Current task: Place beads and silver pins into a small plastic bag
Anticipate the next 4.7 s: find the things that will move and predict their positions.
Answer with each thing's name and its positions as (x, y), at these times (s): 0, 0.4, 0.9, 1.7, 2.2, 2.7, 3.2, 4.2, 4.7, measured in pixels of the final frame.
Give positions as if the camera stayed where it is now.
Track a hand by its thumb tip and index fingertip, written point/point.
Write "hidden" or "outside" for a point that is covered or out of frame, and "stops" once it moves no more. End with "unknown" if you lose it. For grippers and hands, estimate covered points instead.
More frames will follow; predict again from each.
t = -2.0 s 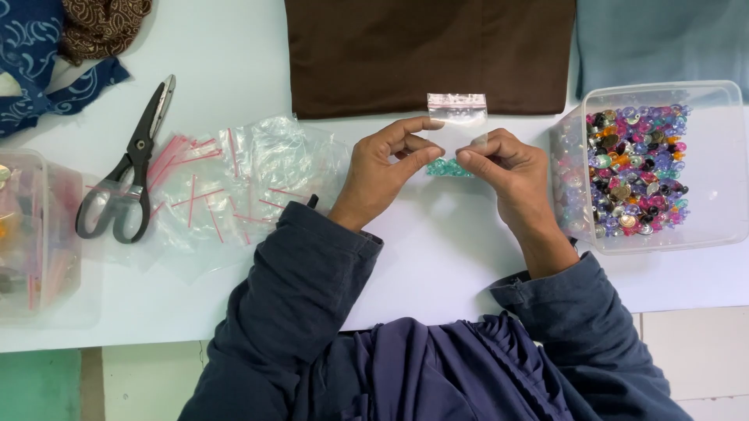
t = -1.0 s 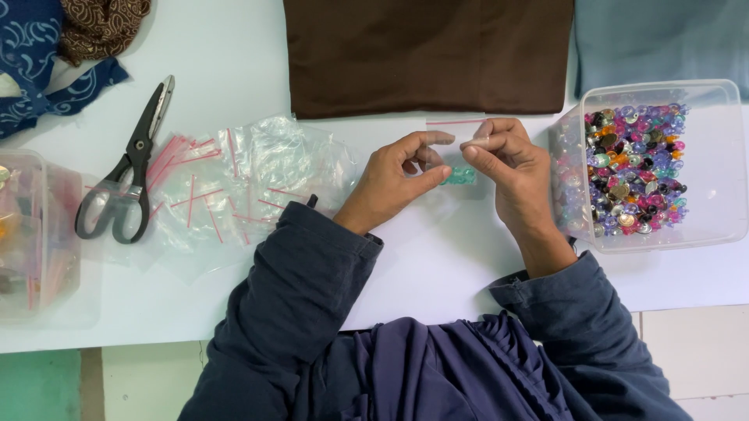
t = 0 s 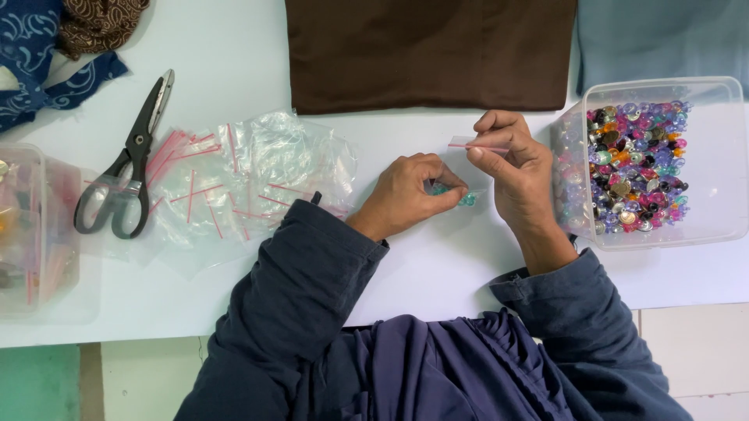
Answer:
small zip bag of teal beads: (466, 172) (443, 168) (168, 216) outside (29, 196) (31, 208) (36, 230) stops
bunch of mixed colorful beads: (637, 167) (637, 167) (637, 167) (637, 167) (637, 167) (637, 167) (637, 167) (637, 167) (639, 185)
left hand: (465, 194)/(459, 190) (434, 190)/(433, 167) (157, 263)/(164, 244) outside (27, 221)/outside (29, 225)/outside (159, 203)/(151, 180) (634, 182)/(646, 183) (628, 228)/(627, 162)
right hand: (467, 151)/(471, 144) (448, 137)/(450, 127) (155, 183)/(157, 177) outside outside outside (147, 208)/(150, 189) (625, 173)/(621, 135) (652, 255)/(683, 170)

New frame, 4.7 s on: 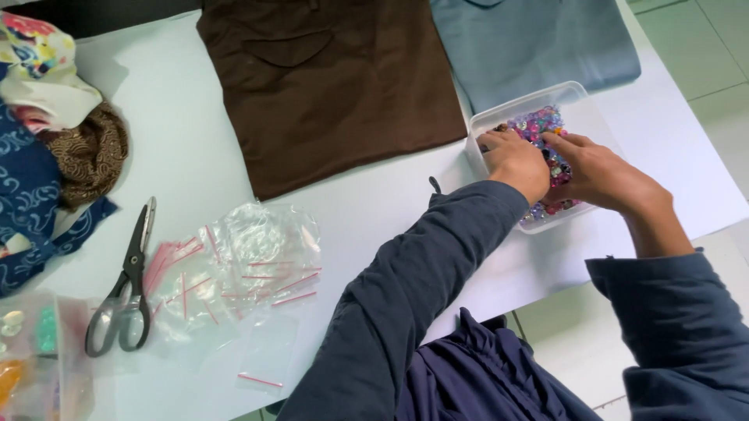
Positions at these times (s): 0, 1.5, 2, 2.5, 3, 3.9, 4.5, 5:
bunch of mixed colorful beads: (548, 158) (534, 159) (540, 162) (512, 167) stops
silver button pin: hidden hidden hidden hidden hidden (405, 208) (372, 223) (370, 220)
left hand: (541, 192)/(519, 141) (512, 165)/(542, 142) (504, 159)/(545, 143) (484, 155)/(503, 150) (485, 151)/(485, 154) (401, 207)/(397, 203) (357, 221)/(360, 217) (481, 164)/(495, 156)
right hand: (550, 203)/(543, 132) (543, 178)/(525, 141) (547, 178)/(527, 137) (546, 164)/(526, 159) (511, 159)/(505, 155) (403, 213)/(400, 205) (382, 218)/(373, 212) (521, 156)/(508, 149)

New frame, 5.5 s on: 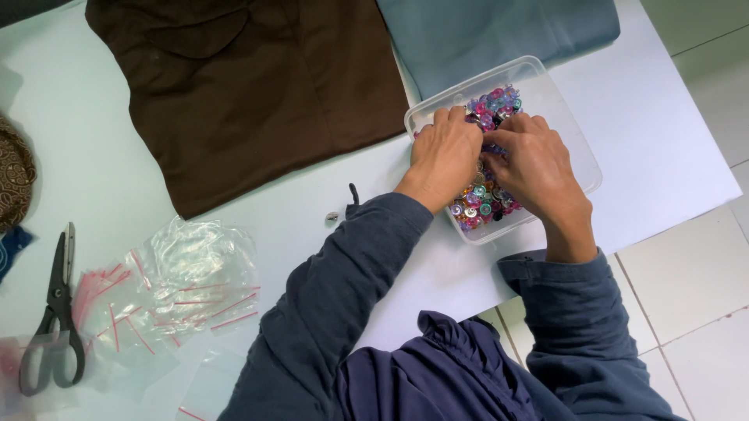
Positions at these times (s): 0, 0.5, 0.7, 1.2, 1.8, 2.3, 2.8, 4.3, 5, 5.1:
silver button pin: hidden hidden (491, 129) (424, 172) (344, 210) stops
left hand: (466, 151)/(463, 147) (473, 159)/(463, 152) (483, 137)/(475, 143) (405, 185)/(415, 175) (332, 221)/(330, 210) (335, 218)/(328, 201) (450, 180)/(450, 180) (436, 144)/(472, 132) (435, 161)/(455, 167) (436, 154)/(459, 165)
right hand: (488, 157)/(483, 142) (487, 151)/(490, 152) (498, 128)/(491, 125) (422, 182)/(423, 161) (354, 215)/(339, 206) (359, 211)/(346, 202) (475, 181)/(472, 170) (512, 159)/(500, 143) (521, 141)/(498, 131) (519, 139)/(505, 128)

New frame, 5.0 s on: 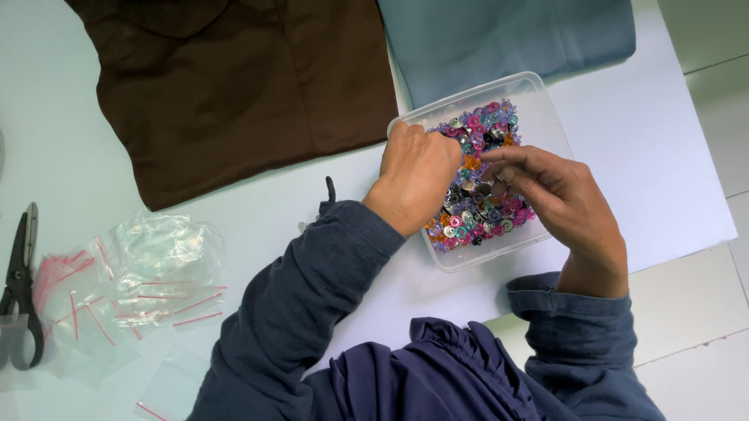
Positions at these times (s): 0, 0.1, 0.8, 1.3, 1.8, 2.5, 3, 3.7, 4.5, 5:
silver button pin: hidden hidden hidden hidden hidden (447, 211) (309, 253) (314, 233) stops
left hand: (420, 175)/(439, 184) (421, 168)/(442, 183) (446, 157)/(457, 141) (455, 182)/(466, 171) (462, 187)/(468, 178) (437, 225)/(437, 218) (289, 246)/(296, 222) (298, 242)/(295, 226) (453, 218)/(464, 224) (448, 196)/(455, 191)
right hand: (506, 171)/(483, 157) (504, 169)/(491, 155) (514, 164)/(500, 150) (497, 188)/(492, 178) (481, 195)/(482, 192) (451, 210)/(452, 209) (309, 245)/(311, 246) (313, 229)/(309, 225) (495, 231)/(489, 216) (495, 202)/(494, 193)

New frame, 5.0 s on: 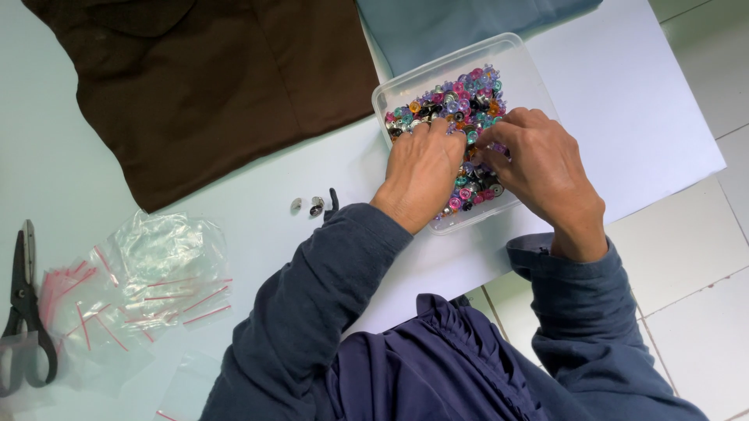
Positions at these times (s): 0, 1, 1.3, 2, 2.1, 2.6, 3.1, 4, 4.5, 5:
silver button pin: hidden hidden hidden (447, 151) (412, 164) (311, 187) (311, 208) (316, 209) stops
left hand: (441, 159)/(447, 153) (429, 166)/(430, 165) (418, 159)/(430, 160) (435, 164)/(436, 185) (389, 177)/(399, 193) (277, 205)/(281, 196) (296, 219)/(290, 207) (411, 182)/(417, 171) (485, 139)/(488, 143) (460, 160)/(457, 159)
right hand: (488, 158)/(486, 149) (457, 160)/(455, 161) (476, 161)/(481, 151) (445, 149)/(441, 149) (407, 163)/(406, 168) (308, 196)/(294, 189) (306, 209)/(291, 200) (438, 182)/(429, 173) (526, 142)/(514, 131) (498, 158)/(482, 143)

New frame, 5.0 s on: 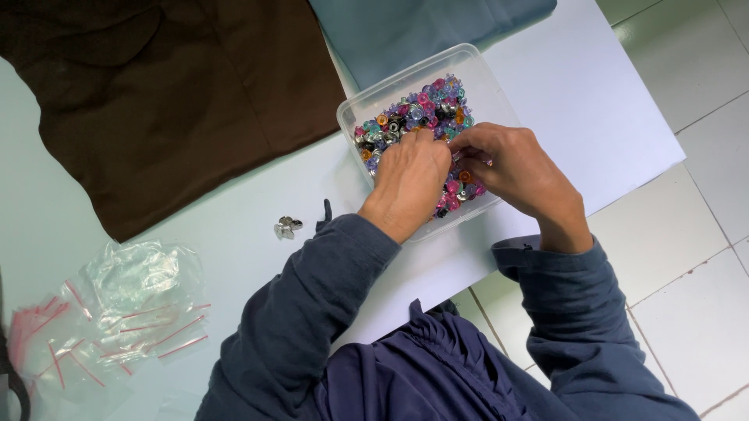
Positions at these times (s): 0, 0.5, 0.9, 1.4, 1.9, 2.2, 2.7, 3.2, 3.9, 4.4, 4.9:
silver button pin: hidden (432, 169) (418, 168) (322, 209) (277, 222) (291, 218) stops
left hand: (432, 168)/(429, 167) (426, 177)/(417, 168) (429, 207)/(393, 178) (327, 208)/(296, 213) (284, 245)/(259, 219) (297, 243)/(278, 218) (295, 244)/(279, 222) (401, 173)/(412, 165) (437, 159)/(437, 157) (418, 169)/(417, 171) (426, 177)/(423, 175)
right hand: (466, 164)/(450, 151) (435, 173)/(429, 160) (425, 168)/(420, 151) (321, 208)/(318, 199) (275, 218)/(278, 216) (293, 212)/(296, 211) (292, 211)/(289, 207) (443, 162)/(429, 153) (472, 169)/(456, 160) (451, 162)/(447, 159) (440, 172)/(442, 166)

